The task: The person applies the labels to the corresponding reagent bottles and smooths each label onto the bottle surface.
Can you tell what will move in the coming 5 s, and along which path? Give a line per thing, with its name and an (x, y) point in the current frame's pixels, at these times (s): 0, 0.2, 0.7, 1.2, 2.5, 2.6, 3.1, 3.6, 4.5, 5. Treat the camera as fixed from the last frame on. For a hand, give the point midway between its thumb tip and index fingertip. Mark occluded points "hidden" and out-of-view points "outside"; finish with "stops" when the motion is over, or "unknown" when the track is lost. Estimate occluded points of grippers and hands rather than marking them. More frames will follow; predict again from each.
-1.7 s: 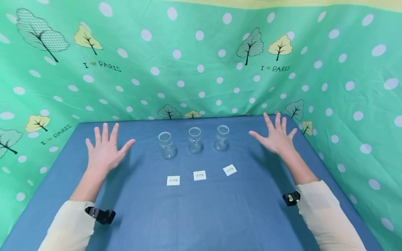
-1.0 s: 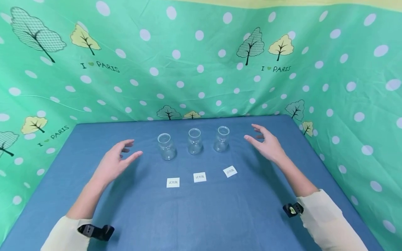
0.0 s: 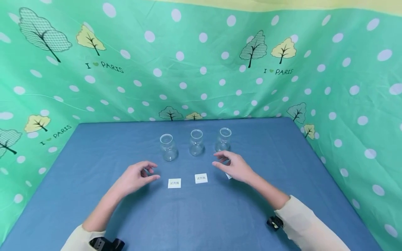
left hand: (154, 173) (160, 177) (166, 184) stops
right hand: (212, 160) (204, 164) (191, 173) (184, 177) (176, 183) (176, 183) (176, 184) (176, 183) (174, 181) (175, 180)

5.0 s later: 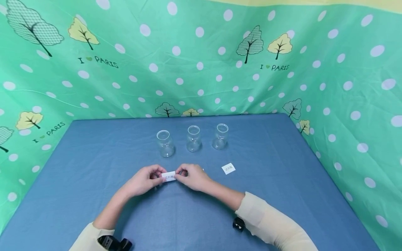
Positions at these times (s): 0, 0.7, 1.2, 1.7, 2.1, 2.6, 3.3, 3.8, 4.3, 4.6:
white printed label sticker: (168, 176) (176, 170) (179, 170) (177, 165) (179, 165) (179, 164) (179, 167) stops
left hand: (162, 179) (166, 177) (168, 178) (167, 172) (170, 173) (172, 174) stops
right hand: (172, 177) (179, 171) (182, 170) (186, 167) (184, 169) (177, 170) (176, 173) (177, 173) (180, 170) (181, 169)

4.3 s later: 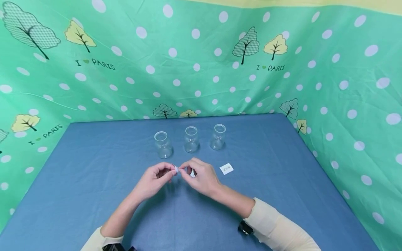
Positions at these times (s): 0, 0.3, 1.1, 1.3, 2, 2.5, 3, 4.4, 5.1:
white printed label sticker: (177, 169) (178, 168) (180, 166) (181, 166) (182, 164) stops
blank white label backing paper: hidden hidden (176, 169) (176, 168) (175, 167) (175, 167) (175, 168) (164, 174) (163, 176)
left hand: (173, 174) (172, 174) (171, 175) (171, 175) (168, 175) (168, 175) (166, 176) (155, 180) (152, 182)
right hand: (178, 171) (179, 170) (183, 167) (183, 167) (185, 166) (186, 165) stops

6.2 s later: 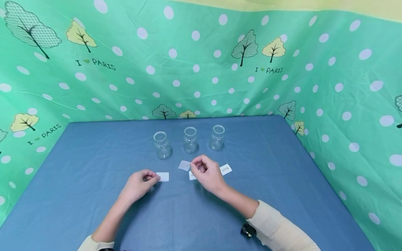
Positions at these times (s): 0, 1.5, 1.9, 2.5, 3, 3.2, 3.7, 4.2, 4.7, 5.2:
white printed label sticker: (185, 166) (180, 168) (179, 167) (180, 166) (177, 167) (176, 167) (175, 168) stops
left hand: (155, 179) (175, 174) (174, 172) (172, 172) (168, 174) (167, 174) (166, 175) (165, 174) stops
right hand: (189, 167) (183, 171) (181, 173) (179, 175) (180, 174) (182, 170) (179, 166) (178, 167) stops

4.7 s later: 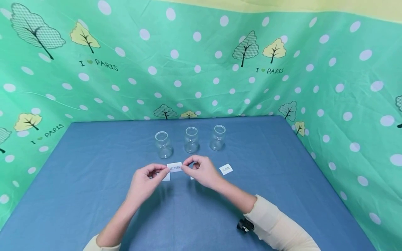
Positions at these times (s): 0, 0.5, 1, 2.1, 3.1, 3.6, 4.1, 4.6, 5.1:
white printed label sticker: (175, 167) (173, 167) (168, 165) (165, 156) (163, 153) stops
left hand: (165, 171) (164, 171) (160, 169) (155, 159) (154, 155) stops
right hand: (179, 169) (178, 169) (173, 166) (167, 157) (166, 153) stops

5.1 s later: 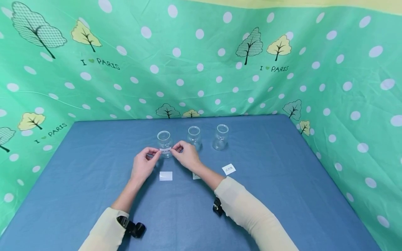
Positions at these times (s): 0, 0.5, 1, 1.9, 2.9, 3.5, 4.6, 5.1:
left hand: (156, 152) (154, 148) (155, 149) (155, 149) (153, 151) (158, 158) (172, 165) (181, 171)
right hand: (169, 151) (168, 145) (169, 145) (168, 146) (170, 147) (174, 153) (190, 161) (198, 166)

